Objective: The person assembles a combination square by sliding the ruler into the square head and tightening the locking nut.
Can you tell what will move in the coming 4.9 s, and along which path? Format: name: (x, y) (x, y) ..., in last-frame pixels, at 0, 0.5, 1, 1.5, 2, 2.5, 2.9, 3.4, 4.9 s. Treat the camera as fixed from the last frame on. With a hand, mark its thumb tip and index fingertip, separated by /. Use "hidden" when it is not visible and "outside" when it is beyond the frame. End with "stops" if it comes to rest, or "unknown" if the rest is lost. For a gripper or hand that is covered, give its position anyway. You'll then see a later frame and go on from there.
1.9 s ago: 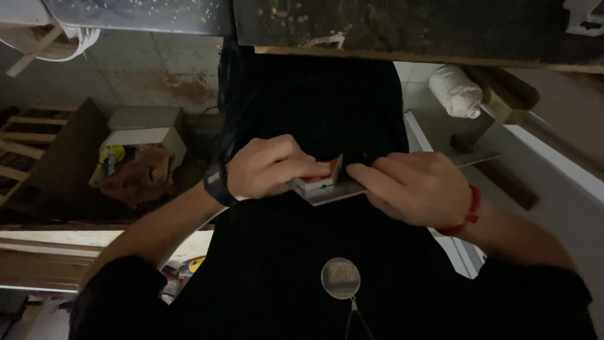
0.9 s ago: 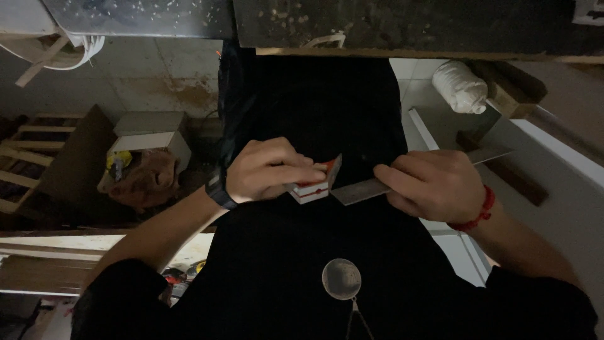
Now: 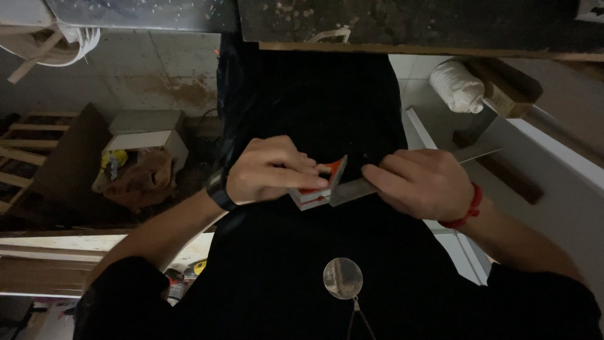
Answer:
orange combination square head: (317, 184) (311, 190) (308, 186) (309, 185) (309, 183) (306, 187) (305, 185) (303, 188) (301, 154)
steel ruler blade: (415, 175) (411, 177) (410, 173) (409, 169) (410, 167) (409, 165) (409, 165) (407, 167) (381, 158)
left hand: (313, 182)/(322, 185) (296, 195)/(307, 181) (294, 191)/(307, 179) (296, 193)/(306, 183) (299, 189)/(311, 175) (297, 197)/(311, 179) (297, 190)/(309, 178) (293, 196)/(307, 179) (298, 158)/(312, 140)
right hand: (371, 175)/(356, 168) (369, 180)/(351, 171) (370, 178)/(350, 168) (367, 173)/(348, 167) (368, 171)/(346, 164) (366, 172)/(344, 165) (365, 174)/(344, 165) (364, 174)/(342, 166) (359, 156)/(342, 152)

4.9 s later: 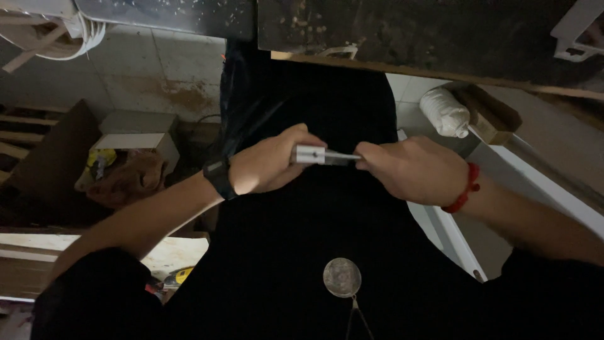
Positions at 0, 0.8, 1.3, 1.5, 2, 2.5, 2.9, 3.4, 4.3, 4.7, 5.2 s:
orange combination square head: (311, 155) (333, 140) (335, 141) (335, 142) (323, 130) (316, 113) (323, 112) (317, 115) (307, 115) (306, 117) (301, 129)
steel ruler blade: (387, 162) (384, 153) (386, 155) (388, 156) (419, 143) (391, 110) (360, 83) (356, 97) (336, 68) (332, 68) (328, 87)
left hand: (307, 159)/(322, 143) (334, 136)/(328, 133) (333, 141)/(329, 138) (336, 142)/(329, 140) (315, 129)/(317, 127) (305, 111)/(319, 93) (330, 121)/(336, 99) (323, 122)/(318, 95) (299, 116)/(309, 110) (305, 119)/(304, 105) (309, 131)/(299, 102)
right hand: (366, 160)/(351, 156) (369, 153)/(356, 156) (376, 158)/(364, 156) (379, 158)/(366, 156) (415, 154)/(416, 158) (394, 122)/(386, 126) (342, 111)/(351, 115) (332, 116)/(356, 127) (312, 105)/(315, 71) (305, 109)/(311, 75) (297, 117)/(304, 92)

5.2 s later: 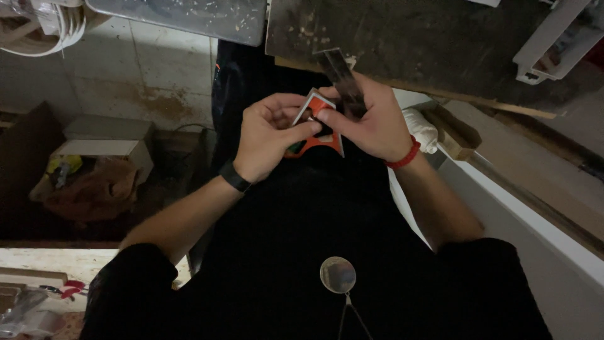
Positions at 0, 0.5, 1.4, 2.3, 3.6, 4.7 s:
orange combination square head: (316, 125) (314, 132) (315, 132) (311, 130) (306, 129) (307, 134)
steel ruler blade: (345, 86) (344, 95) (333, 91) (334, 92) (321, 97) (321, 99)
left hand: (324, 126)/(313, 101) (308, 133)/(307, 108) (317, 128)/(306, 101) (313, 129)/(302, 103) (301, 132)/(290, 98) (306, 137)/(291, 98)
right hand: (316, 112)/(322, 90) (314, 121)/(318, 97) (314, 128)/(323, 98) (309, 119)/(323, 102) (301, 120)/(319, 108) (301, 127)/(313, 103)

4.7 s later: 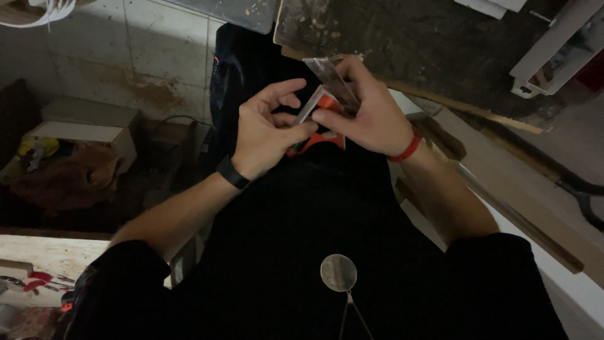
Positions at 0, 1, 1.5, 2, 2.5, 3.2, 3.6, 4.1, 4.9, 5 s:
orange combination square head: (318, 123) (322, 112) (324, 110) (324, 111) (324, 109) (322, 111) (319, 113) (320, 110) stops
steel ruler blade: (337, 87) (341, 76) (342, 75) (342, 79) (346, 78) (343, 76) (341, 77) (345, 74) stops
left hand: (315, 127)/(303, 85) (319, 114)/(305, 74) (320, 112)/(305, 73) (319, 109)/(306, 77) (320, 107)/(308, 76) (316, 108)/(305, 77) stops
right hand: (314, 114)/(329, 90) (319, 100)/(328, 72) (323, 108)/(330, 69) (322, 106)/(327, 73) (324, 107)/(331, 73) (320, 105)/(331, 79) (318, 105)/(326, 76) (325, 103)/(327, 70) (322, 109)/(327, 71) (326, 109)/(331, 66)

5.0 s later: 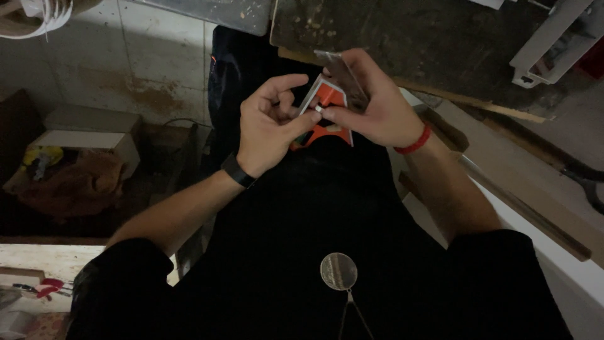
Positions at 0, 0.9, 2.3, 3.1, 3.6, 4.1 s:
orange combination square head: (324, 114) (315, 119) (321, 121) (338, 174) (345, 172) (347, 170)
steel ruler blade: (345, 79) (337, 83) (346, 82) (409, 173) (419, 183) (423, 184)
left hand: (315, 113)/(305, 79) (308, 117)/(298, 88) (314, 123)/(305, 93) (327, 175)/(334, 152) (332, 170)/(334, 160) (332, 165)/(340, 160)
right hand: (326, 112)/(329, 69) (318, 123)/(314, 66) (325, 119)/(323, 67) (404, 180)/(400, 173) (405, 186)/(395, 174) (406, 187)/(398, 175)

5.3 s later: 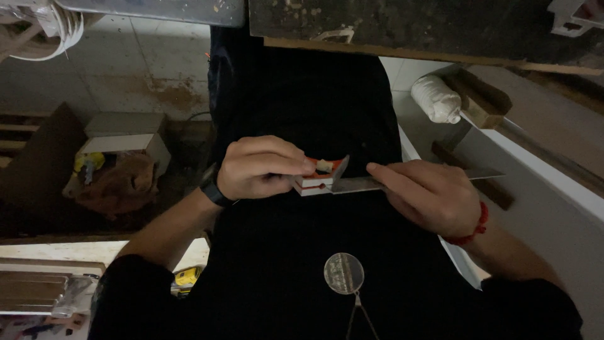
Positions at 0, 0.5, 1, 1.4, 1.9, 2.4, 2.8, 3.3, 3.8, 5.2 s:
orange combination square head: (319, 176) (317, 179) (315, 179) (314, 183) (316, 182) (318, 183) (314, 179) (303, 146) (311, 115) (309, 113)
steel ruler blade: (415, 179) (416, 180) (412, 175) (405, 173) (410, 173) (410, 174) (408, 171) (384, 148) (368, 119) (348, 101)
left hand: (302, 165)/(310, 165) (305, 172)/(309, 176) (301, 174)/(306, 177) (300, 184)/(305, 185) (304, 182)/(308, 185) (305, 183)/(309, 185) (297, 180)/(304, 180) (295, 149)/(296, 136) (293, 113)/(309, 80) (300, 124)/(307, 79)
right hand: (386, 172)/(372, 165) (386, 173)/(373, 169) (378, 172)/(367, 164) (380, 173)/(372, 169) (382, 176)/(373, 174) (378, 174)/(368, 169) (375, 171)/(360, 168) (364, 149)/(351, 142) (359, 128)/(346, 99) (340, 112)/(322, 93)

